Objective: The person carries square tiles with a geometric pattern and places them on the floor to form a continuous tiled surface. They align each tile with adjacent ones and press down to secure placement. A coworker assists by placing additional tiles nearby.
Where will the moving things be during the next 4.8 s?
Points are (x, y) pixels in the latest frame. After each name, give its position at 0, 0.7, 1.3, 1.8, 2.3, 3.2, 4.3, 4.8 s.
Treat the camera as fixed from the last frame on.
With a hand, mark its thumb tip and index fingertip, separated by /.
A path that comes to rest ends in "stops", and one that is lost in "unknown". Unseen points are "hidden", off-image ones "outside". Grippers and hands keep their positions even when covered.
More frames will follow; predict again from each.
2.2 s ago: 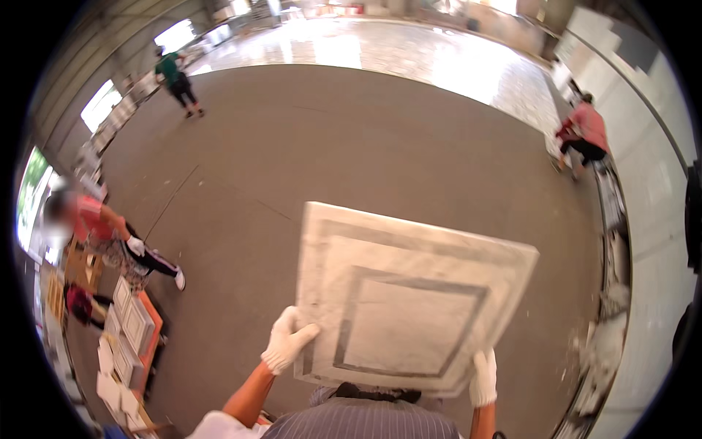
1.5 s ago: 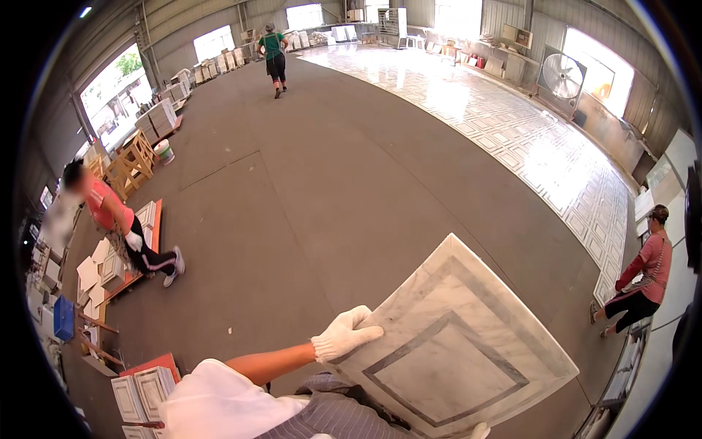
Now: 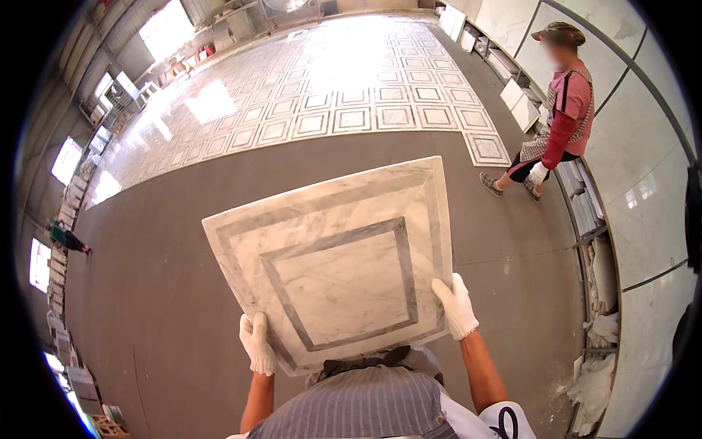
white marble tile with grey square borders: (342, 288) (414, 132) (451, 88) (460, 82) (475, 89) (454, 127) (455, 131) (452, 138)
left hand: (259, 313)/(262, 318) (350, 127)/(351, 134) (411, 79)/(410, 83) (428, 68)/(426, 73) (447, 78)/(444, 84) (434, 123)/(432, 127) (436, 133)/(434, 138) (433, 132)/(429, 134)
right hand: (436, 280)/(436, 278) (473, 146)/(473, 153) (492, 99)/(493, 108) (496, 95)/(495, 102) (503, 96)/(503, 104) (475, 129)/(477, 134) (476, 130)/(480, 129) (467, 148)/(465, 159)

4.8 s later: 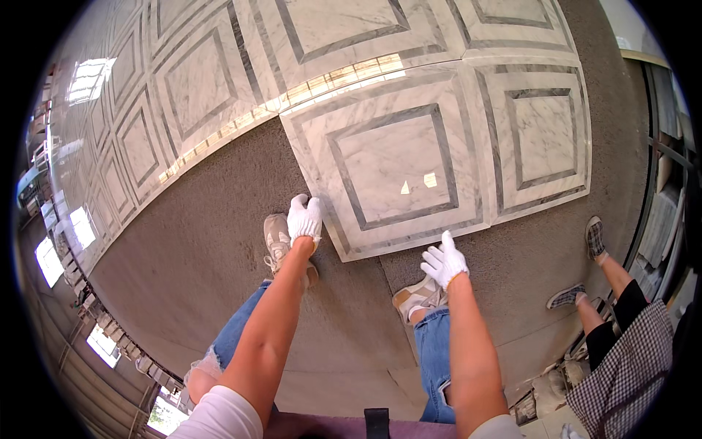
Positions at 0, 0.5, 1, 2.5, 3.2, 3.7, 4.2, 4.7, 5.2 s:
white marble tile with grey square borders: (396, 168) (399, 166) (397, 164) (395, 162) (396, 156) (399, 152) (399, 155) (387, 165) (387, 165)
left hand: (315, 199)/(307, 197) (328, 190)/(313, 188) (329, 188)/(313, 190) (329, 155)/(301, 133) (319, 151)/(299, 126) (313, 141)/(297, 120) (316, 154)/(295, 127) (222, 336)/(217, 317) outside/(231, 419)
right hand: (447, 230)/(437, 244) (444, 220)/(444, 234) (438, 219)/(439, 235) (443, 148)/(456, 107) (444, 218)/(438, 228) (441, 214)/(445, 226) (430, 214)/(445, 225) (471, 364)/(495, 326) outside/(471, 429)

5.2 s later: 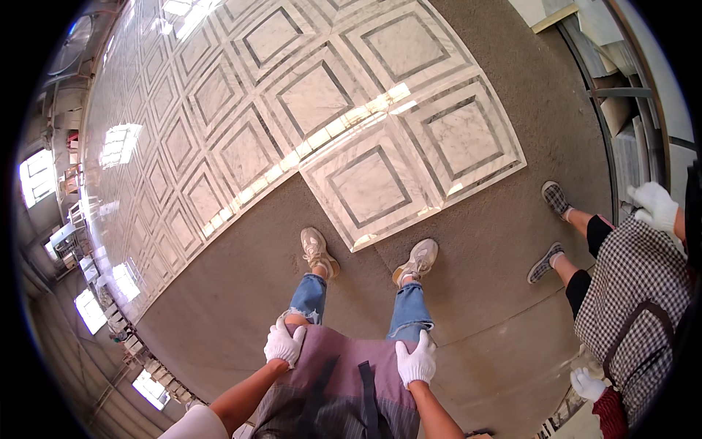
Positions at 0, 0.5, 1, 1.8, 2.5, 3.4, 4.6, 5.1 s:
right hand: (398, 345)/(426, 332) (387, 350)/(411, 340) (383, 349)/(404, 343) (381, 349)/(400, 344) (381, 350)/(398, 345) (380, 347)/(396, 343) stops

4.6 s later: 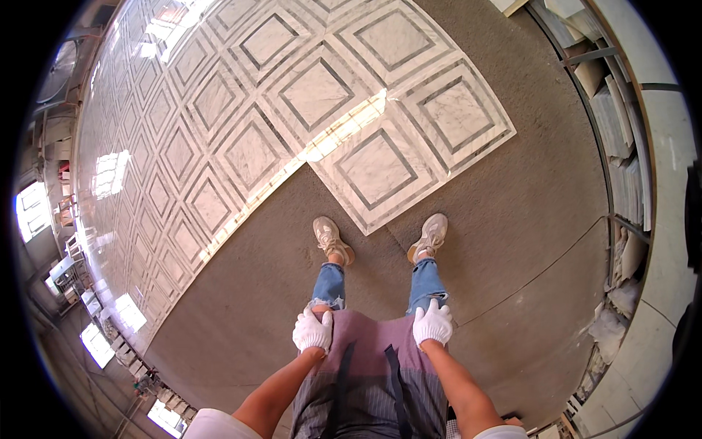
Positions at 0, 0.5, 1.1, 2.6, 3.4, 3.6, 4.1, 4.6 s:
right hand: (420, 310)/(435, 306) (419, 309)/(434, 305) (421, 309)/(436, 306) (434, 173)/(434, 151) (430, 274)/(442, 253) (420, 318)/(443, 298) (413, 325)/(433, 307) (415, 322)/(434, 307)

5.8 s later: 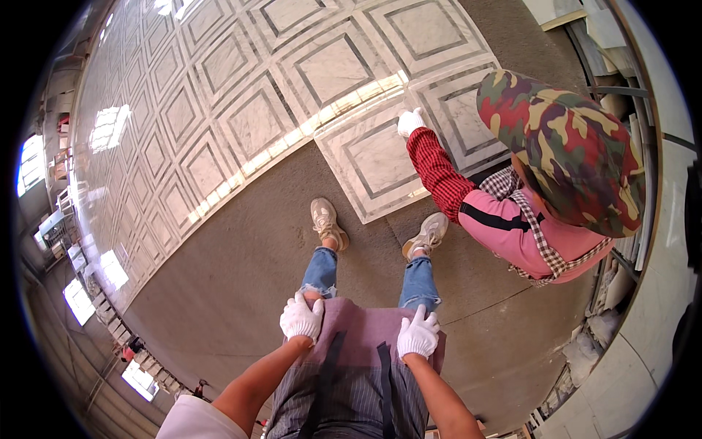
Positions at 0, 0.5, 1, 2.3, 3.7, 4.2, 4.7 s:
white marble tile with grey square borders: (383, 157) (383, 157) (383, 157) (383, 157) (390, 141) stops
left hand: (319, 302)/(298, 296) (319, 302)/(299, 295) (319, 302)/(299, 296) (370, 298)/(368, 295) (407, 110)/(406, 94) stops
right hand: (406, 320)/(426, 307) (407, 320)/(425, 306) (406, 319)/(427, 305) (404, 293)/(412, 293) (408, 131)/(416, 118) (407, 126)/(415, 113) (408, 118)/(416, 106)

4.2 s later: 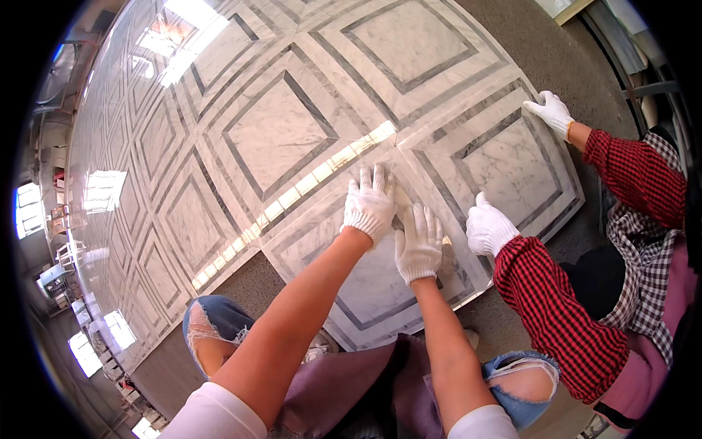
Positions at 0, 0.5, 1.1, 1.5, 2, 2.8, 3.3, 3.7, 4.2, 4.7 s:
left hand: (395, 204)/(388, 173) (397, 199)/(391, 171) (395, 180)/(395, 159) (398, 178)/(398, 156) (398, 186)/(395, 162) (394, 186)/(394, 166) (392, 180)/(397, 156) (388, 175)/(390, 152) (387, 173)/(387, 145) (404, 397)/(423, 358)
right hand: (399, 233)/(410, 208) (399, 220)/(411, 196) (397, 218)/(407, 193) (399, 217)/(409, 194) (399, 214)/(408, 191) (399, 213)/(409, 191) (399, 212)/(409, 189) (399, 212)/(408, 190) (398, 213)/(408, 189) (402, 216)/(411, 194)

